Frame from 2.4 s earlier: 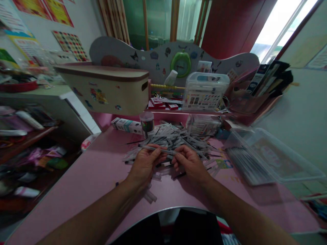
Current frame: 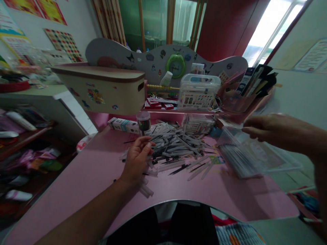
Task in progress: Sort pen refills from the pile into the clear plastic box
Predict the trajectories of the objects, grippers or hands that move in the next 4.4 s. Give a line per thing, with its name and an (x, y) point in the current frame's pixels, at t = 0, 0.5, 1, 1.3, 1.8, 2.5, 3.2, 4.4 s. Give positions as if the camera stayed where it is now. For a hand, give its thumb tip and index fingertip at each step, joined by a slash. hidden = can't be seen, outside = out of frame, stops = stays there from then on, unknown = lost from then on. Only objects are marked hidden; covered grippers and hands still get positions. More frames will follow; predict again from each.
left hand: (152, 143)/(151, 139) (147, 139)/(145, 136) (143, 137)/(140, 133) (146, 139)/(143, 135) (161, 159)/(165, 154) (150, 142)/(153, 140) (151, 142)/(156, 139) (155, 147)/(159, 144)
right hand: (239, 131)/(243, 135) (165, 173)/(165, 176) (154, 188)/(156, 185) (155, 191)/(156, 186) (170, 158)/(171, 158) (156, 174)/(157, 176) (187, 145)/(190, 144) (200, 141)/(200, 139)

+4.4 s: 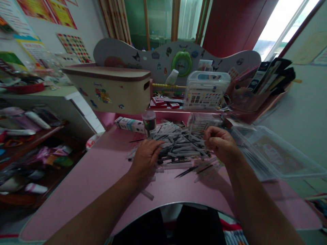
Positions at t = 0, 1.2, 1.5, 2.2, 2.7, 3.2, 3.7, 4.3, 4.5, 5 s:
left hand: (161, 147)/(165, 144) (161, 147)/(165, 145) (161, 150)/(163, 135) (168, 157)/(175, 146) (170, 157)/(177, 153) (167, 157)/(174, 152) (167, 159)/(174, 154) (168, 159)/(174, 153) (168, 158)/(174, 154) (167, 156)/(172, 155)
right hand: (209, 142)/(209, 139) (190, 159)/(191, 161) (193, 170)/(189, 168) (186, 149)/(181, 149) (182, 154)/(180, 154) (182, 153)/(178, 153) (182, 155)/(178, 154) (182, 156)/(179, 153) (180, 151)/(185, 160) (181, 151)/(182, 155)

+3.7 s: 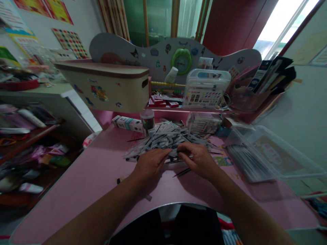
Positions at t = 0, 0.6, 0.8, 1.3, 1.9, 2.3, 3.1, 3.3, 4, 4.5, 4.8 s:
left hand: (166, 158)/(173, 153) (167, 158)/(172, 153) (167, 157)/(173, 154) (166, 156)/(170, 154) (165, 156)/(169, 155) (166, 156)/(170, 155) (158, 147)/(160, 145) (146, 137)/(148, 137) (167, 159)/(172, 155) (165, 155)/(170, 154) (149, 136)/(150, 133)
right hand: (181, 154)/(177, 154) (181, 155)/(178, 153) (179, 151)/(184, 160) (180, 151)/(181, 155) (179, 151)/(184, 160) (180, 152)/(183, 158) (189, 140)/(187, 135) (187, 141)/(186, 142) (178, 151)/(183, 159) (178, 149)/(181, 158) (158, 182)/(155, 180)

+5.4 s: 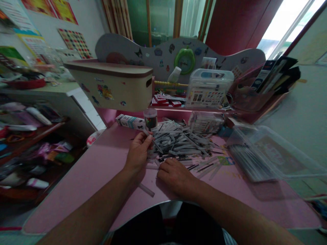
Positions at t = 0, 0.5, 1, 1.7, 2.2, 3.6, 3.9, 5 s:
translucent grey pen: (154, 143) (157, 143) (162, 145) (163, 148) (163, 148) hidden hidden hidden
left hand: (154, 136)/(152, 134) (152, 137)/(151, 137) (160, 139)/(155, 140) (166, 147)/(162, 146) (169, 148)/(165, 147) (168, 149)/(165, 146) (167, 148)/(164, 145) (164, 145)/(162, 143)
right hand: (158, 179)/(161, 179) (177, 151)/(174, 151) (176, 154)/(171, 151) (175, 156)/(173, 152) (173, 155)/(171, 155) (253, 153)/(258, 159) (250, 147)/(258, 152) (182, 165)/(181, 167)

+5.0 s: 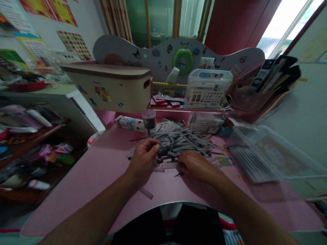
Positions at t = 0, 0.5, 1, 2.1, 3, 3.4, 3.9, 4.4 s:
translucent grey pen: hidden hidden (170, 157) (159, 147) stops
left hand: (162, 146)/(161, 145) (163, 147)/(160, 144) (169, 152)/(167, 155) (155, 140)/(153, 143) (153, 143)/(154, 143) stops
right hand: (181, 166)/(180, 168) (182, 163)/(180, 163) (177, 163)/(175, 161) (185, 159)/(184, 159) (203, 138)/(190, 142) (185, 155)/(184, 157) (184, 158)/(184, 159) (184, 158)/(181, 160)

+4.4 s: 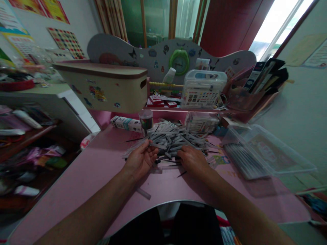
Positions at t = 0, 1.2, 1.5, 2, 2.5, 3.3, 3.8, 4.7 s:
translucent grey pen: (156, 145) (164, 147) stops
left hand: (149, 143)/(150, 142) (153, 145)/(155, 144) (154, 145)/(155, 144) (155, 145)/(155, 143) stops
right hand: (181, 157)/(179, 160) (177, 154)/(180, 149) (176, 153)/(180, 149) (177, 151)/(179, 149) (178, 152)/(179, 148) (178, 150)/(180, 150) stops

